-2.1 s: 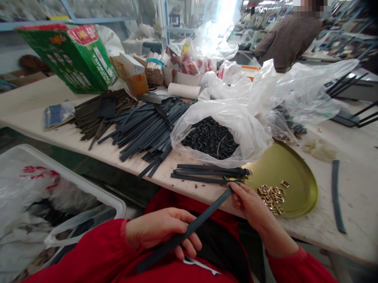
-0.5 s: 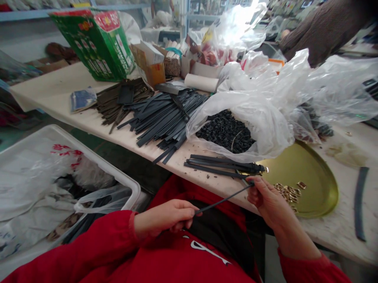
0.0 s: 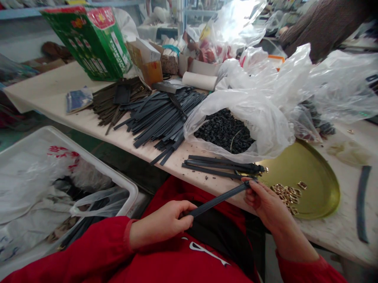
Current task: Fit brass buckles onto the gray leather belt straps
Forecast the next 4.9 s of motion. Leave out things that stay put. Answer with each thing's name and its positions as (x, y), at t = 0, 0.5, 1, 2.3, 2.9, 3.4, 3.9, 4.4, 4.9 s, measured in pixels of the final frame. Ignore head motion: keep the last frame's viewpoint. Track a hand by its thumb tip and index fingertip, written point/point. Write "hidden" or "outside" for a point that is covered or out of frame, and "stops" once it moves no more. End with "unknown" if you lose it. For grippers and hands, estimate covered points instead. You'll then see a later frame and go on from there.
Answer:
gray leather belt strap: (202, 209) (202, 211) (210, 198) (218, 194) (214, 186) (216, 191) (216, 193) (206, 188) (208, 195)
brass buckle: hidden hidden hidden (301, 181) (228, 193) (220, 198) (223, 199) (214, 200) (217, 197)
left hand: (194, 221)/(203, 219) (192, 225)/(201, 224) (205, 205)/(207, 206) (220, 197)/(216, 206) (216, 190)/(217, 194) (219, 197)/(223, 193) (219, 198)/(220, 198) (209, 194)/(207, 198) (214, 204)/(211, 209)
right hand: (250, 181)/(244, 180) (250, 183)/(243, 180) (227, 192)/(225, 197) (301, 180)/(304, 183) (230, 185)/(226, 182) (219, 190)/(217, 189) (218, 192)/(219, 199) (223, 194)/(216, 195) (212, 210)/(211, 195)

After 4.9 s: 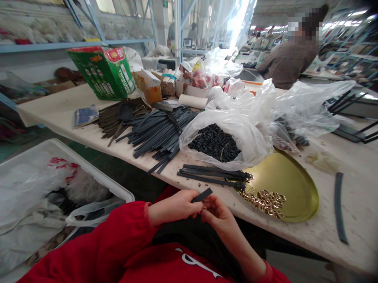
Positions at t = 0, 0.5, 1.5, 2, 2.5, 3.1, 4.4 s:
gray leather belt strap: (199, 197) (199, 199) (197, 206) (204, 206) (202, 207) (206, 207) (189, 165)
brass buckle: (207, 199) (210, 196) (201, 204) (198, 206) (198, 205) (198, 206) hidden
left hand: (204, 205)/(202, 211) (196, 201)/(196, 209) (198, 209)/(199, 219) (202, 211)/(199, 213) (199, 208)/(196, 213) (202, 210)/(195, 214) (199, 165)/(199, 171)
right hand: (203, 210)/(202, 198) (212, 196)/(213, 192) (202, 203)/(200, 201) (200, 208)/(197, 207) (203, 206)/(201, 207) (199, 209)/(202, 210) (217, 148)/(216, 146)

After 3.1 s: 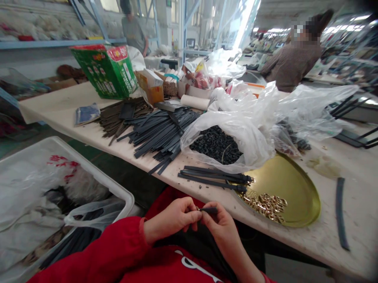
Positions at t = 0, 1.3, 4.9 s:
gray leather belt strap: (207, 211) (190, 166) hidden
left hand: (203, 213)/(196, 217) (200, 167)/(200, 173) unknown
right hand: (200, 212)/(203, 213) (218, 150)/(218, 149) unknown

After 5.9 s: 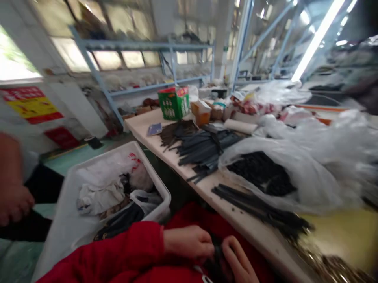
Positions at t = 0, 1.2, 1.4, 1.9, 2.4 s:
gray leather belt strap: (216, 253) (214, 255) (214, 258) (211, 260) (224, 240)
left hand: (215, 257)/(211, 268) (212, 258)/(210, 267) (212, 261)/(207, 270) (208, 267)/(203, 274) (221, 245)/(216, 252)
right hand: (220, 242)/(219, 246) (222, 247)/(217, 247) (220, 251)/(214, 249) (216, 258)/(211, 255) unknown

